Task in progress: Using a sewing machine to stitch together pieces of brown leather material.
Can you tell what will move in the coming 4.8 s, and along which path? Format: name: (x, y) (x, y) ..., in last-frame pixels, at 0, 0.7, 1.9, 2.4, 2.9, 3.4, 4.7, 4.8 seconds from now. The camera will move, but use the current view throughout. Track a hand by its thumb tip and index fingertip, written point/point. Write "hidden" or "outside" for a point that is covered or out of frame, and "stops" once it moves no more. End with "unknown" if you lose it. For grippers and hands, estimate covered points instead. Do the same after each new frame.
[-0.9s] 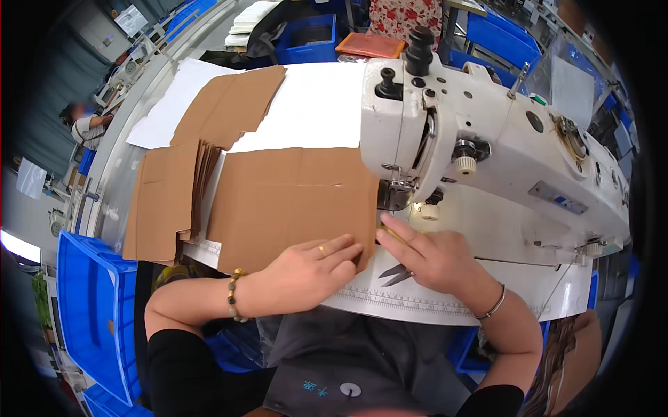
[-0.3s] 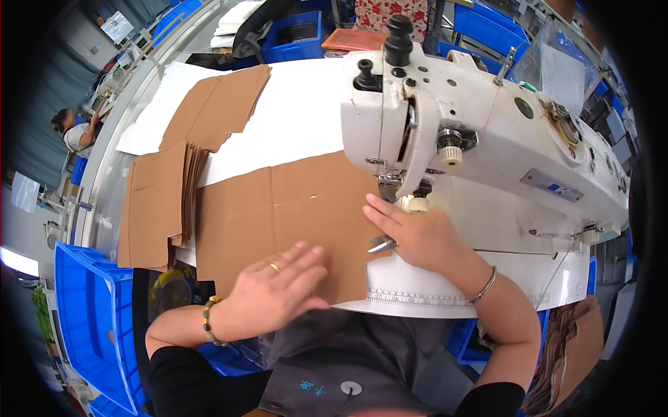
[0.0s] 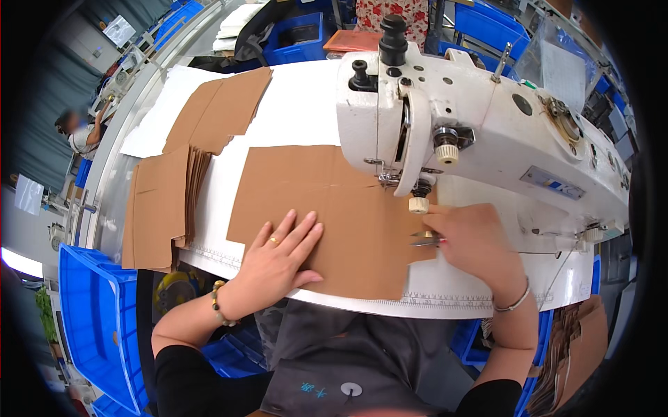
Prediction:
brown leather panel: (332, 217) (375, 202) (378, 206) (375, 196) (367, 191) (372, 188) stops
metal thread snips: (426, 240) hidden (401, 261) (408, 246) (453, 260) hidden hidden hidden
left hand: (318, 280)/(317, 226) (370, 260)/(367, 203) (370, 198)/(362, 195) (377, 239)/(380, 198) (372, 257)/(372, 194) (382, 255)/(376, 189) stops
right hand: (446, 239)/(428, 219) (425, 208)/(431, 196) (414, 254)/(401, 226) (418, 241)/(400, 211) (456, 242)/(443, 217) unknown

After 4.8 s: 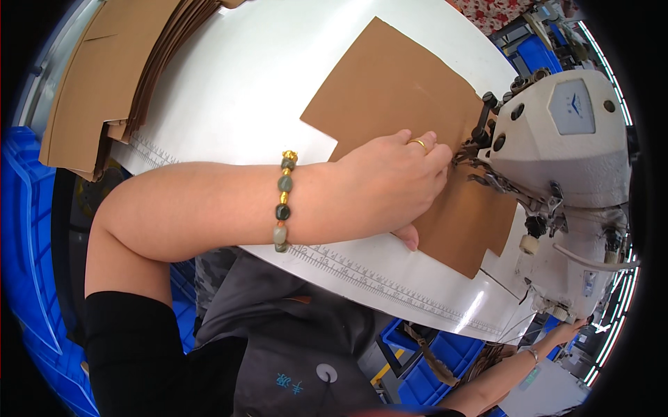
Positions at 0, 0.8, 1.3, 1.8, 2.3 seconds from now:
left hand: (402, 234)/(434, 158) (402, 228)/(429, 154) (400, 227)/(430, 152) (396, 228)/(429, 155) (390, 230)/(430, 155)
right hand: (583, 318)/(579, 315) (581, 319)/(574, 314) (582, 318)/(577, 314) (579, 321)/(574, 314) (495, 257)/(501, 237)

